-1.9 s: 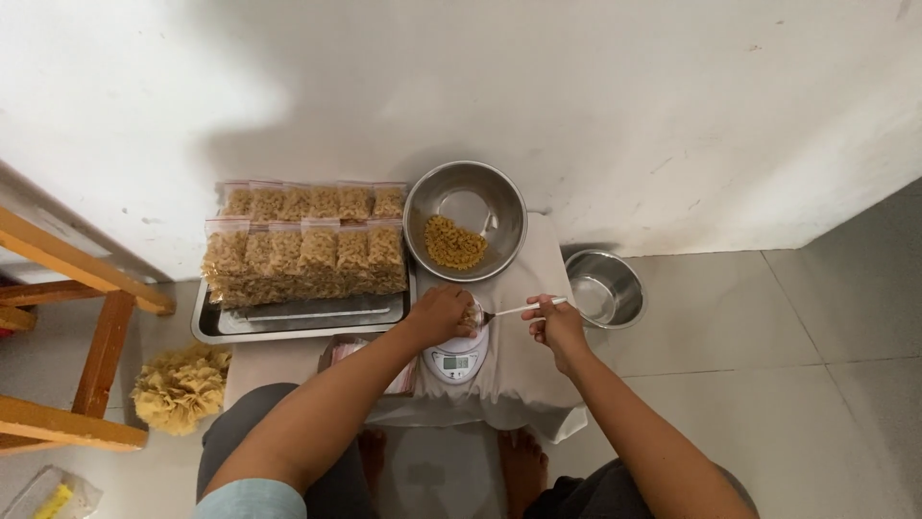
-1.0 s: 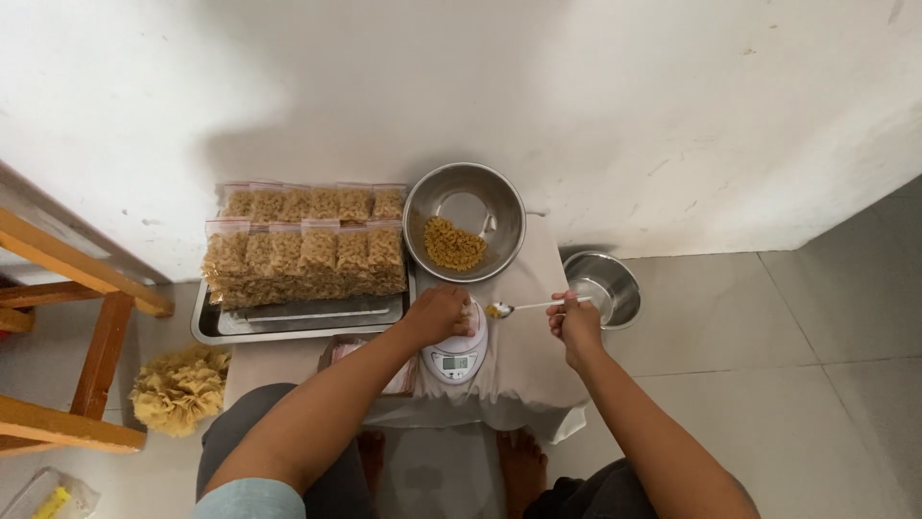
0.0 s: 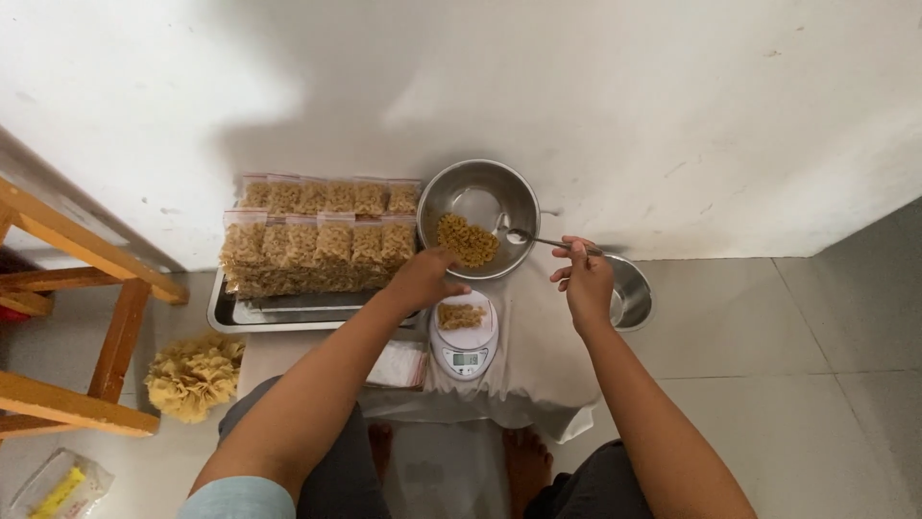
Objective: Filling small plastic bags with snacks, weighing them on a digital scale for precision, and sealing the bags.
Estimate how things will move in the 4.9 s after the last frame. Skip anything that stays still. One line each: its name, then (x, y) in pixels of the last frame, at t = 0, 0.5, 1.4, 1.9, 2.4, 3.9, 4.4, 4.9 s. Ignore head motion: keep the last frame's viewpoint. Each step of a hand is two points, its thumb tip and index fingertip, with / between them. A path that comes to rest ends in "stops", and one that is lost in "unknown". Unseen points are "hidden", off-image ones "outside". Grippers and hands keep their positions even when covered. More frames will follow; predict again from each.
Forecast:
metal spoon: (549, 242) (520, 257) (503, 261) (498, 266) (497, 271) (556, 264) (563, 262) (528, 248)
small zip bag of snacks: (461, 316) (477, 319) (469, 304) (455, 296) (449, 302) (458, 320) (463, 321) (468, 290)
left hand: (466, 290)/(459, 268) (485, 337)/(477, 302) (487, 309)/(469, 290) (471, 297)/(449, 286) (462, 294)/(441, 292) (460, 283)/(449, 261) (468, 318)/(464, 289) (476, 287)/(475, 291)
right hand: (581, 240)/(564, 240) (538, 253)/(527, 254) (528, 258)/(515, 259) (527, 263)/(512, 264) (531, 266)/(515, 266) (594, 252)/(574, 257) (603, 254)/(582, 256) (552, 249)/(539, 247)

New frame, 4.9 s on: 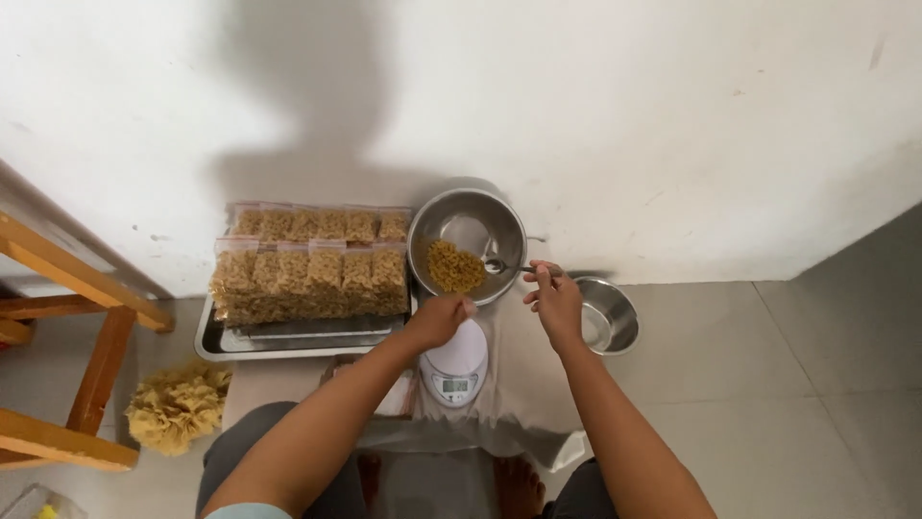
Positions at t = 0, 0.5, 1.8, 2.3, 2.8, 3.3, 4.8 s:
metal spoon: (520, 268) (496, 247) (509, 270) (511, 268) (514, 261) hidden (468, 300)
small zip bag of snacks: (462, 310) (456, 249) (462, 264) (464, 266) (467, 265) (468, 266) (426, 257)
left hand: (470, 307)/(469, 311) (446, 217)/(461, 224) (464, 243)/(461, 240) (466, 245)/(465, 243) (468, 244)/(467, 245) (468, 243)/(468, 243) (416, 254)/(413, 251)
right hand: (543, 268)/(530, 267) (467, 259)/(475, 253) (465, 249)/(473, 245) (468, 246)/(473, 243) (470, 242)/(473, 240) (472, 245)/(475, 240) (426, 261)/(427, 266)

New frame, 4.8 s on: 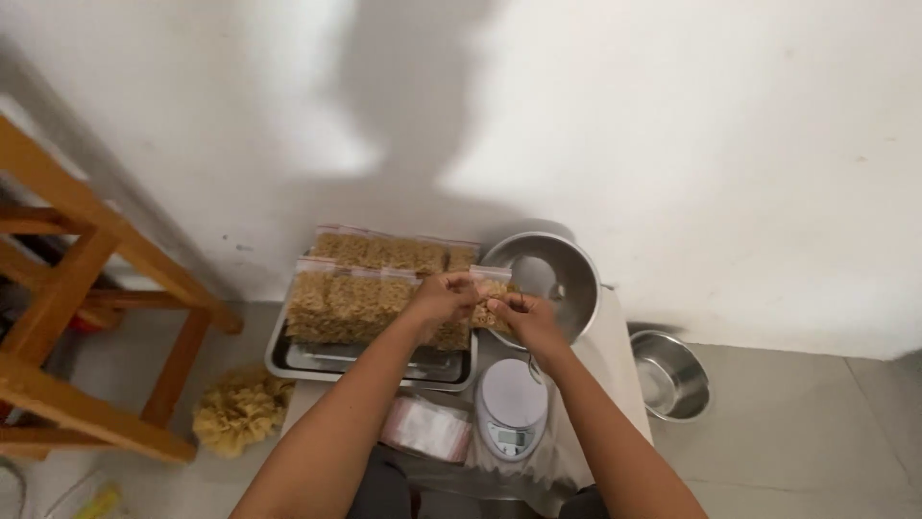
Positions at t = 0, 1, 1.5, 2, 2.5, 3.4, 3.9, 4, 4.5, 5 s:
metal spoon: (530, 350) (504, 382) (493, 396) (466, 396) (578, 359) (603, 333) (587, 333) (596, 332) (593, 326) (588, 323)
small zip bag of snacks: (488, 297) (433, 296) (394, 293) (388, 295) (357, 296) stops
small clear zip bag: hidden hidden (434, 420) (459, 381) (532, 306) (556, 283) (548, 293) (548, 293) (541, 289) (536, 284)
left hand: (480, 295)/(475, 290) (423, 305)/(423, 296) (397, 274)/(399, 261) (395, 270)/(400, 261) (508, 296)/(505, 297) (553, 301)/(548, 297) (533, 288)/(532, 294) (535, 290)/(533, 295) (541, 293)/(535, 295) (528, 292)/(533, 274)
right hand: (491, 304)/(491, 309) (440, 296)/(450, 310) (459, 436)/(448, 415) (467, 387)/(460, 389) (557, 312)/(546, 313) (553, 301)/(558, 298) (559, 294)/(559, 293) (561, 298)/(560, 297) (546, 293)/(549, 295) (546, 297)/(540, 294)

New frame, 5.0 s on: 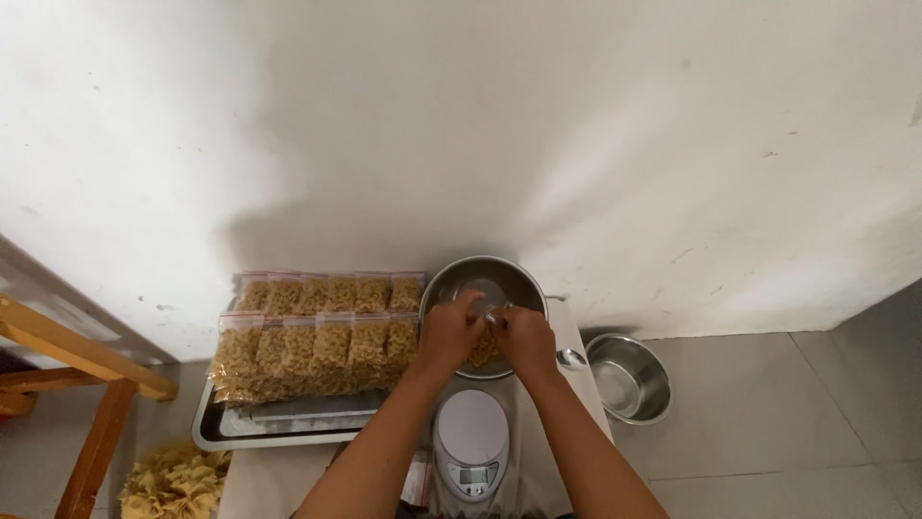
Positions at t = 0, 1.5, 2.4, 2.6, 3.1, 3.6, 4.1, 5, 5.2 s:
metal spoon: (542, 343) (508, 331) (542, 307) (536, 309) (532, 308) (534, 310) (535, 312) (508, 335) (513, 332)
small clear zip bag: (486, 308) (467, 308) (473, 314) (473, 315) (471, 317) (469, 314) (465, 311) (454, 303) (454, 302)
left hand: (478, 318)/(482, 298) (483, 314)/(471, 283) (486, 327)/(470, 294) (486, 332)/(470, 297) (483, 333)/(468, 299) (485, 326)/(471, 292) (480, 315)/(464, 289) (471, 306)/(451, 281) (470, 307)/(450, 282)
right hand: (497, 321)/(491, 318) (525, 327)/(516, 327) (584, 301)/(565, 302) (580, 299)/(558, 303) (572, 296)/(551, 304) (573, 301)/(552, 310) (581, 312)/(560, 310) (528, 335)/(515, 333) (535, 331)/(525, 328)

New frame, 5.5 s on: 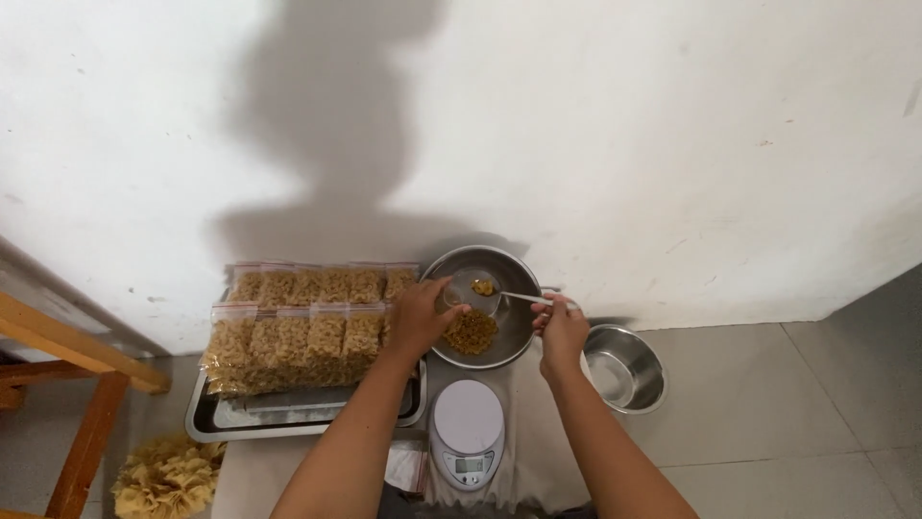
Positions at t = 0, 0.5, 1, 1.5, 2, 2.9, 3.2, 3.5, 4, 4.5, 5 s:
metal spoon: (524, 297) (519, 293) (517, 292) (531, 288) (498, 328) (522, 294) (517, 294) (518, 292) (517, 289) (509, 326) (497, 322)
right hand: (560, 299)/(545, 295) (554, 287)/(533, 291) (552, 287)/(531, 292) (568, 286)/(546, 288) (514, 324)/(503, 323) (558, 292)/(541, 290) (554, 289)/(533, 290) (551, 288)/(531, 291) (551, 284)/(530, 288) (530, 316)/(520, 320) (516, 321)/(505, 317)

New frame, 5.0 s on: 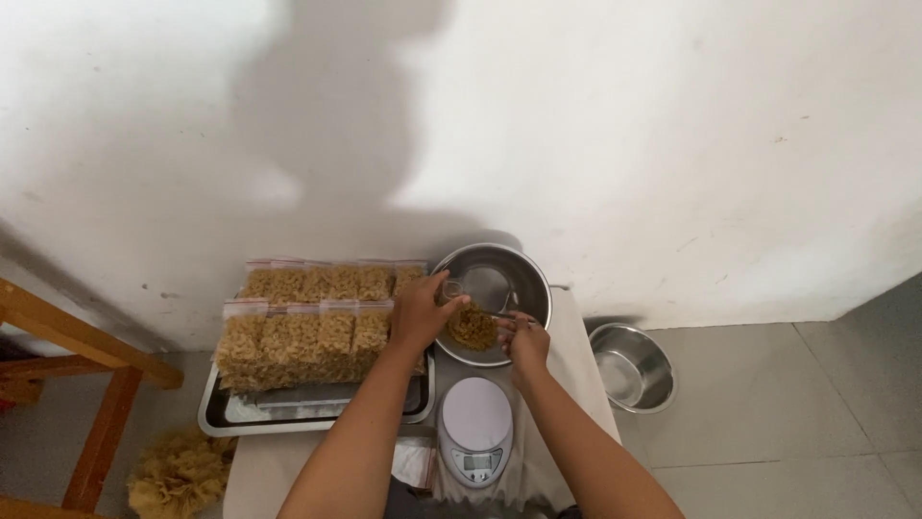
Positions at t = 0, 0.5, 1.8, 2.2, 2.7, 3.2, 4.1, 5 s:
metal spoon: (503, 319) (521, 296) (520, 291) (520, 292) (517, 289) (527, 287) (505, 305) (517, 292)
right hand: (522, 318)/(511, 314) (553, 299)/(538, 295) (554, 287)/(536, 287) (553, 287)/(534, 288) (550, 284)/(532, 287) (556, 283)/(540, 288) (532, 310)/(521, 305) (550, 286)/(531, 288)

